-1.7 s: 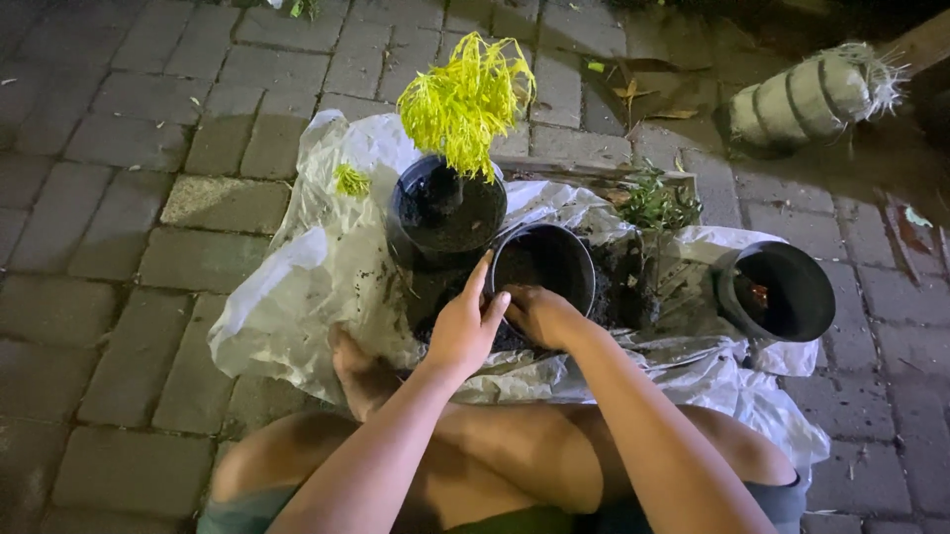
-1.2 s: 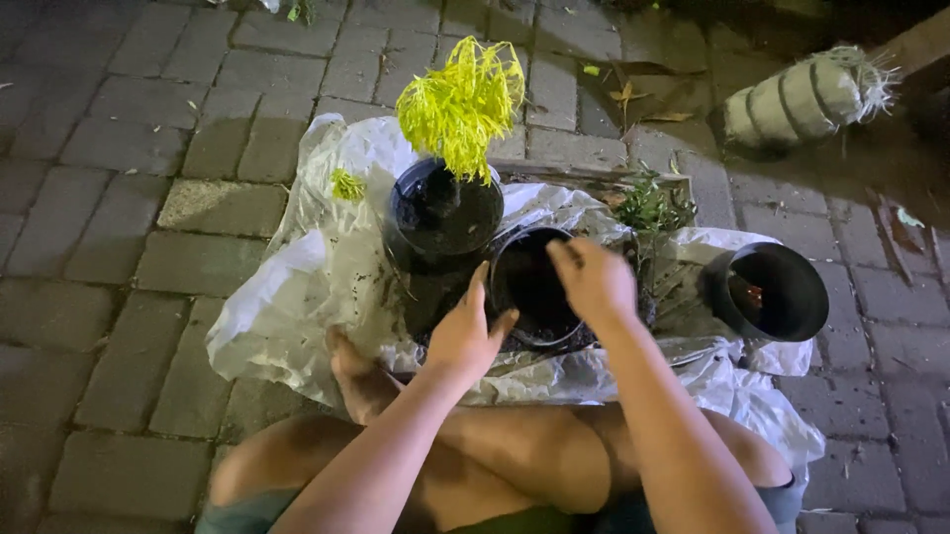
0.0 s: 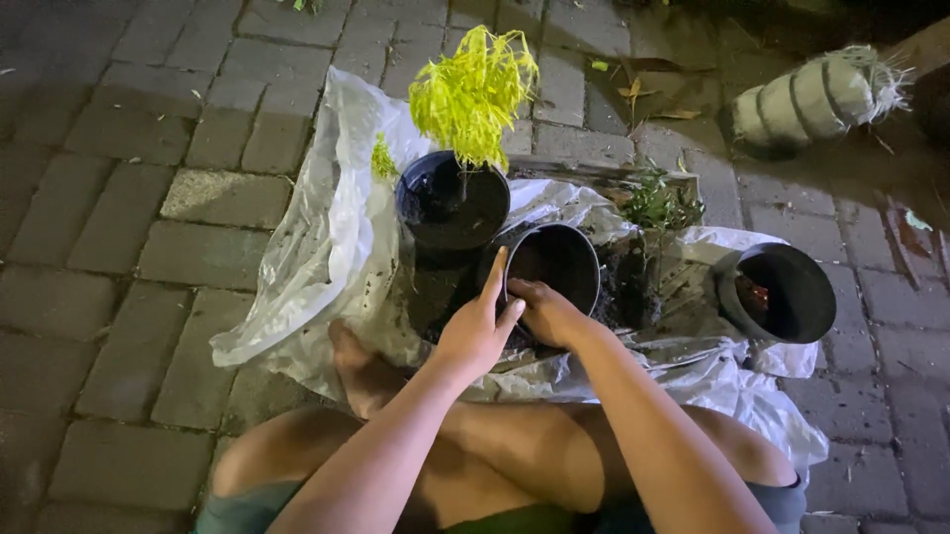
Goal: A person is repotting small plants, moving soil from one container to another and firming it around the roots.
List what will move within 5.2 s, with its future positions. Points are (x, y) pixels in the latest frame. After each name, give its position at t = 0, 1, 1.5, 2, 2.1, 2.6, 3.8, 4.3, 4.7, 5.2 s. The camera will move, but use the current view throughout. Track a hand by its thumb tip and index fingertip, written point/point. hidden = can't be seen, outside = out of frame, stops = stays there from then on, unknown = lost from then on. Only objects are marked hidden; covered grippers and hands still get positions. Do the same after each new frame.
left hand: (516, 305)/(500, 253) (512, 304)/(488, 253) (511, 307)/(487, 253) (515, 300)/(496, 256) (511, 299)/(496, 253) (495, 292)/(492, 246) (518, 320)/(496, 241) (543, 341)/(500, 246) (550, 329)/(501, 246) (549, 325)/(496, 250)
right hand: (515, 303)/(501, 290) (606, 253)/(615, 264) (538, 293)/(532, 276) (510, 305)/(512, 297) (523, 303)/(517, 289) (623, 246)/(631, 266) (570, 317)/(592, 247) (566, 312)/(580, 275) (558, 287)/(579, 256) (565, 275)/(567, 261)

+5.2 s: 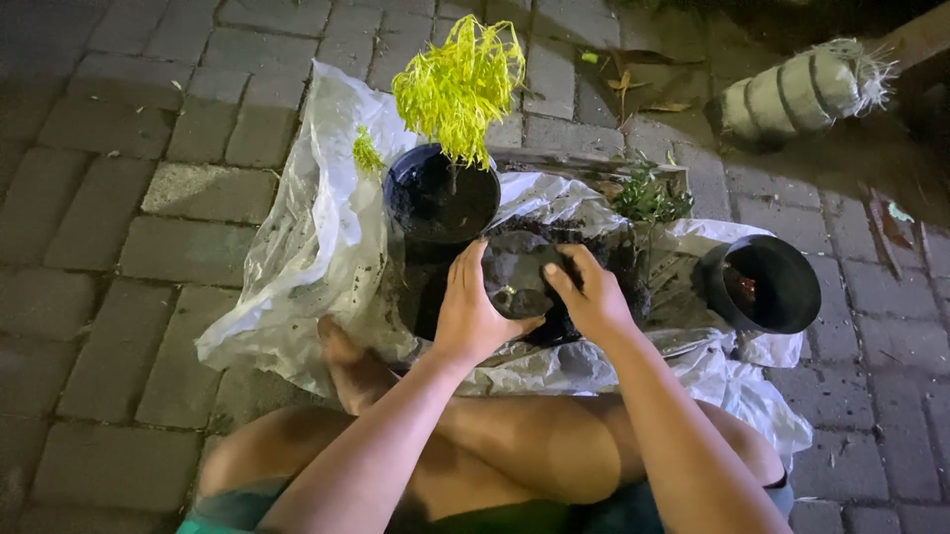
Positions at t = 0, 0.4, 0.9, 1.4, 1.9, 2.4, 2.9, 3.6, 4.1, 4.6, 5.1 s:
black plastic pot: (521, 277) (521, 276) (533, 290) (531, 291) (535, 291) (522, 290) (519, 290) (528, 288) (523, 287) (512, 294) (530, 289)
left hand: (538, 319)/(484, 244) (526, 325)/(483, 244) (537, 319)/(506, 249) (498, 307)/(505, 245) (503, 313)/(507, 244) (539, 332)/(495, 250) (534, 328)/(496, 250) (532, 333)/(498, 248) (531, 331)/(497, 245) (518, 316)/(480, 233) (536, 334)/(493, 232)
right hand: (553, 269)/(555, 255) (564, 261)/(557, 259) (534, 260)/(546, 241) (537, 257)/(538, 243) (570, 243)/(573, 238) (507, 290)/(506, 260) (502, 280)/(503, 259) (555, 257)/(554, 242) (548, 256)/(546, 248) (496, 278)/(494, 263) (546, 258)/(544, 251)

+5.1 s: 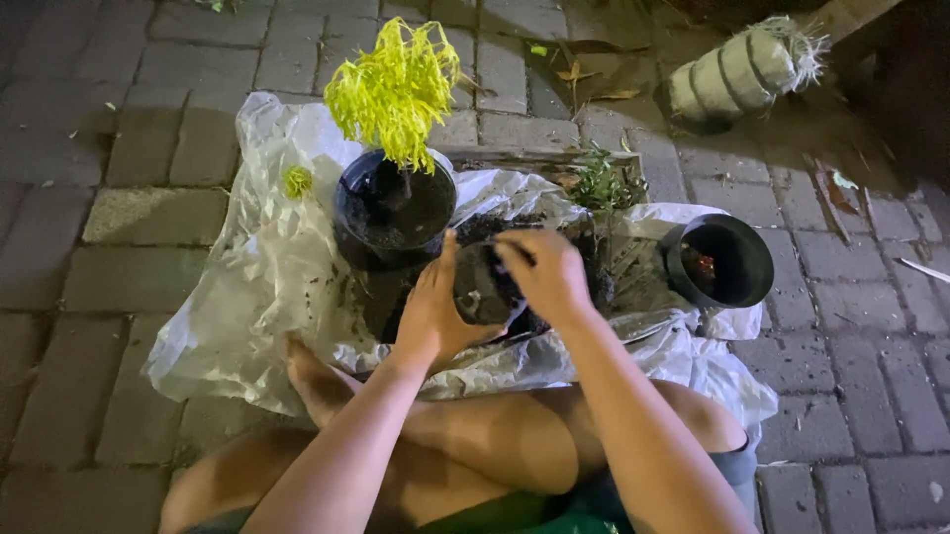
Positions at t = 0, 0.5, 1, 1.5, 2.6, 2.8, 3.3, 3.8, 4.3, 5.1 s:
black plastic pot: (488, 285) (503, 280) (493, 281) (553, 195) (562, 188) stops
left hand: (502, 329)/(450, 230) (516, 321)/(471, 230) (474, 268)/(425, 226) (475, 323)/(467, 278) (462, 323)/(456, 267) (463, 297)/(458, 269) (455, 310)/(451, 271) (449, 318)/(457, 288) (445, 296)/(455, 269) (453, 310)/(452, 299)
right hand: (503, 253)/(501, 246) (544, 290)/(522, 243) (543, 296)/(529, 241) (563, 230)/(558, 251) (482, 303)/(472, 278) (482, 289)/(474, 267) (485, 285)/(468, 267) (495, 316)/(484, 295) (492, 291)/(476, 270) (495, 308)/(474, 289)

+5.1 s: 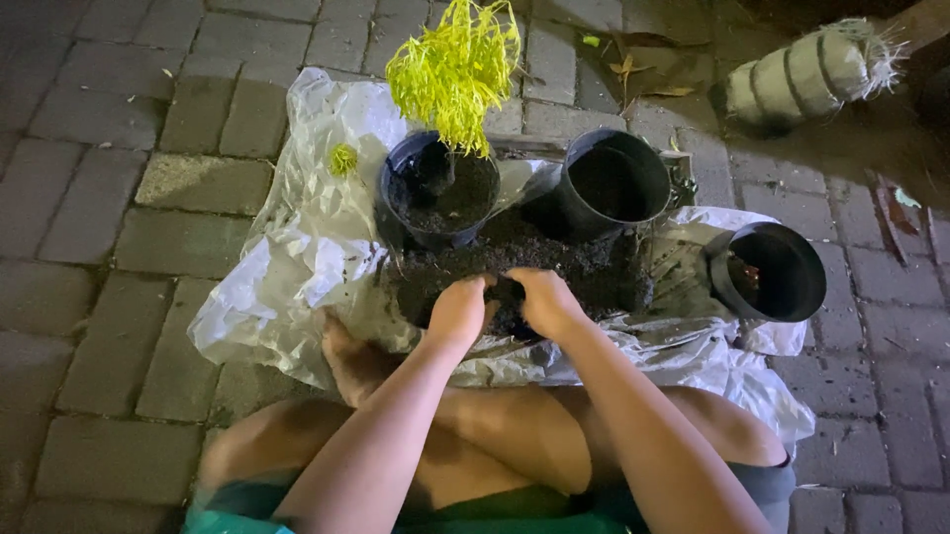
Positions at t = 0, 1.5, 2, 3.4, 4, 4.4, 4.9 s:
left hand: (488, 301)/(487, 290) (496, 325)/(499, 284) (503, 306)/(502, 299) (478, 296)/(483, 277) stops
right hand: (530, 302)/(509, 281) (539, 320)/(536, 303) (536, 303)/(511, 279) (518, 293)/(511, 275) (529, 298)/(511, 282) (529, 290)/(513, 276) (528, 280)/(522, 269)

